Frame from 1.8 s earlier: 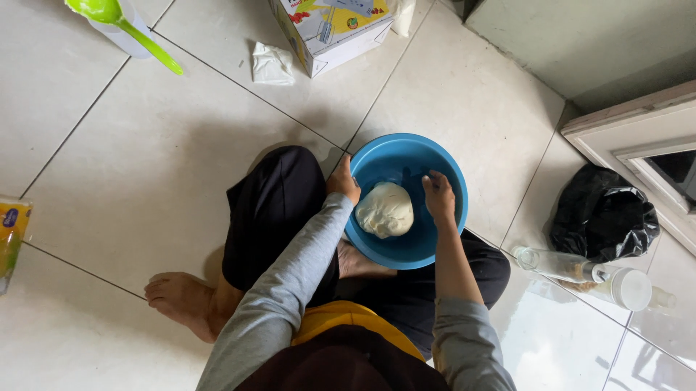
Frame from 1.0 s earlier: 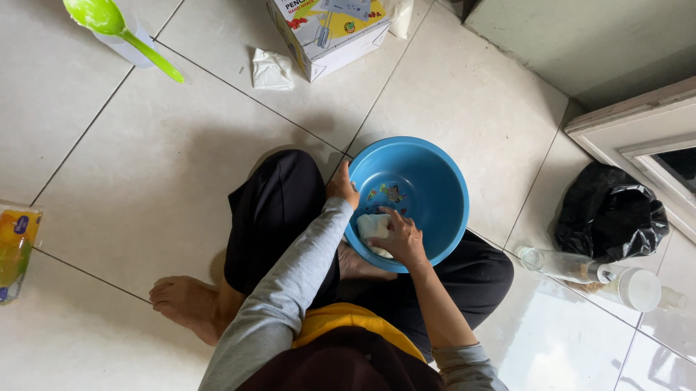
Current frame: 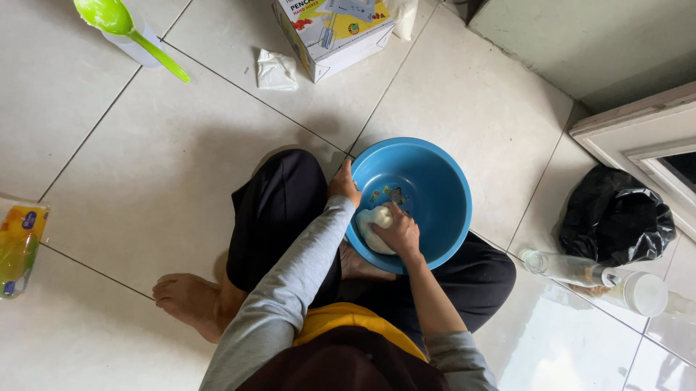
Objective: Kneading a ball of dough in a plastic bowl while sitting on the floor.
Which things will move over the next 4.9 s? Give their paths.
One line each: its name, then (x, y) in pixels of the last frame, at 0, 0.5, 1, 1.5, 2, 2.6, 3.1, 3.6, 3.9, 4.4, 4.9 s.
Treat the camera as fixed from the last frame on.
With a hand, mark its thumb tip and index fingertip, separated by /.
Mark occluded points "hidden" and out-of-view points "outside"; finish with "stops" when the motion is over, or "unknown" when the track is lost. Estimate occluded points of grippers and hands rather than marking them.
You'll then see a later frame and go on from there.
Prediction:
ball of white dough: (378, 229) (432, 200) (391, 196) (391, 200) (384, 229) (387, 212) (380, 225) (403, 229) (422, 197) (396, 205) (394, 204)
right hand: (371, 226)/(383, 208) (460, 203)/(468, 194) (373, 227)/(363, 221) (422, 169)/(423, 173) (374, 242)/(381, 241) (379, 186)/(392, 187) (369, 238)/(382, 213) (417, 225)/(430, 216) (435, 200)/(439, 195) (375, 215)/(367, 202) (377, 233)/(375, 207)

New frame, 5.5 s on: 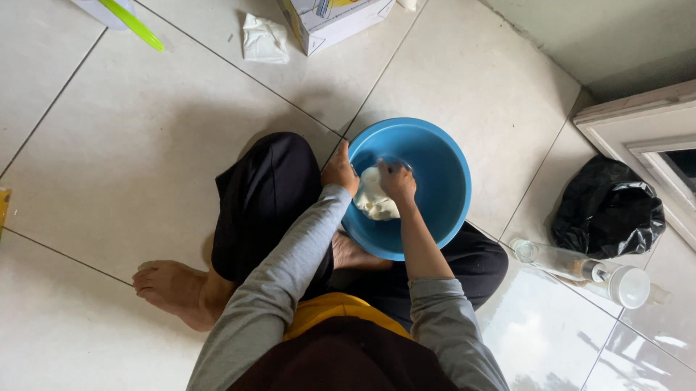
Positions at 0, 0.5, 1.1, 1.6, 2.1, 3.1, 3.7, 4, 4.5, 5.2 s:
ball of white dough: (377, 194) (389, 218) (380, 201) (388, 225) (412, 183) (395, 185) (388, 224) (385, 211) (386, 198) (378, 216)
right hand: (377, 159)/(383, 172) (390, 226)/(405, 226) (359, 175)/(372, 163) (384, 221)/(392, 208) (402, 202)/(406, 183) (398, 150)/(402, 162) (381, 229)/(399, 201) (368, 208)/(387, 188) (377, 175)/(399, 173) (366, 224)/(386, 201)

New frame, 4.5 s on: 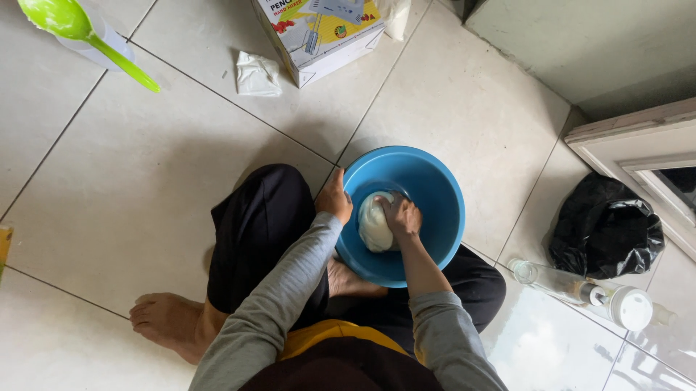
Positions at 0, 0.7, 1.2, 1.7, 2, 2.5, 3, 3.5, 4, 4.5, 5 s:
ball of white dough: (380, 222) (371, 240) (388, 251) (392, 223) (390, 224) (390, 233) (380, 228) (380, 240) (413, 204) (376, 221) (376, 226)
right hand: (370, 200)/(392, 197) (359, 249)/(379, 225) (395, 255)/(405, 243) (378, 246)/(368, 227) (379, 245)/(376, 230) (402, 246)/(403, 229) (356, 238)/(379, 197) (373, 252)/(382, 227) (403, 222)/(434, 206) (375, 243)/(374, 244) (391, 264)/(379, 251)

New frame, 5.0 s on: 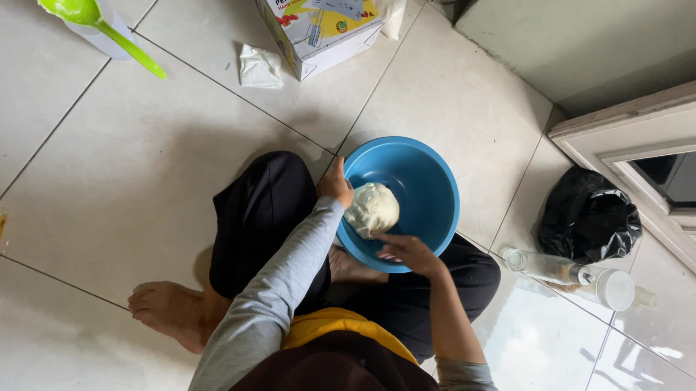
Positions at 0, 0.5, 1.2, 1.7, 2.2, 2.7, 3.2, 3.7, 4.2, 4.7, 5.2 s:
ball of white dough: (372, 210) (367, 213) (412, 197) (386, 200) (371, 203) (384, 236) (371, 233) (392, 193) (388, 204) (382, 221) (409, 209)
right hand: (387, 246)/(375, 234) (357, 203)/(373, 187) (406, 206)/(428, 200) (398, 225)/(389, 214) (362, 179)/(376, 173) (383, 233)/(408, 203) (364, 227)/(378, 212) (373, 230)/(371, 207) (402, 172)/(400, 182) (372, 247)/(379, 221) (413, 215)/(429, 199)

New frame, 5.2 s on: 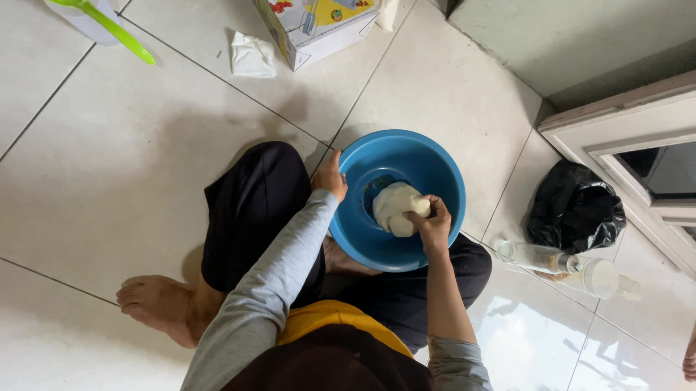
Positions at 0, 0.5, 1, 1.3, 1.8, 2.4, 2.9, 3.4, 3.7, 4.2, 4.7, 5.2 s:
ball of white dough: (399, 209) (368, 204) (356, 206) (361, 228) (384, 191) (369, 191) (375, 217) (355, 214) (377, 219) (377, 202) (371, 201) (367, 226)
right hand: (403, 214)/(420, 200) (354, 241)/(350, 235) (352, 185)/(360, 181) (360, 245)/(370, 229) (356, 219)/(366, 201) (370, 166)/(380, 164) (389, 227)/(401, 227) (347, 236)/(353, 209) (387, 218)/(398, 211) (354, 243)/(351, 239) (378, 169)/(383, 175) (367, 243)/(375, 233)

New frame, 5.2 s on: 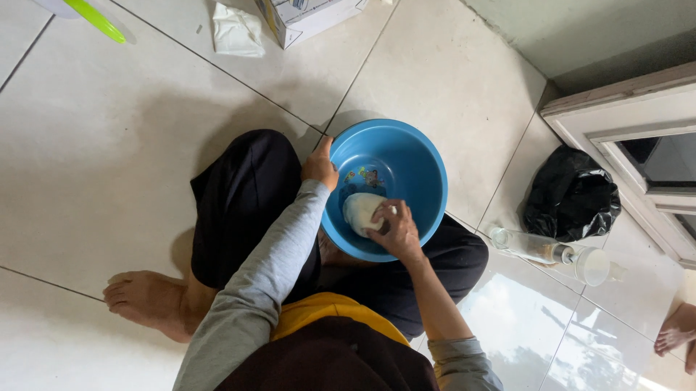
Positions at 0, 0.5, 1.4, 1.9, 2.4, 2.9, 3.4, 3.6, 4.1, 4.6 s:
ball of white dough: (367, 215) (362, 188) (391, 206) (356, 205) (366, 225) (383, 199) (378, 179) (369, 184) (376, 219) (364, 216)
blue plastic bowl: (383, 190) (383, 189) (380, 202) (373, 200) (372, 199) (374, 195) (380, 194) (381, 191) (387, 203) (393, 201)
left hand: (330, 162)/(330, 139) (331, 161)/(329, 139) (333, 167)/(328, 141) (324, 170)/(317, 146) (324, 170)/(317, 144) (325, 165)/(317, 141) (329, 166)/(318, 142) (331, 164)/(320, 141) (336, 173)/(330, 147) (341, 166)/(335, 141)
right hand: (366, 232)/(375, 222) (336, 194)/(350, 163) (363, 236)/(370, 212) (387, 178)/(384, 182) (367, 229)/(381, 214) (369, 213)/(367, 207) (361, 175)/(384, 155) (341, 190)/(351, 168) (385, 211)/(412, 199) (358, 212)/(359, 198)

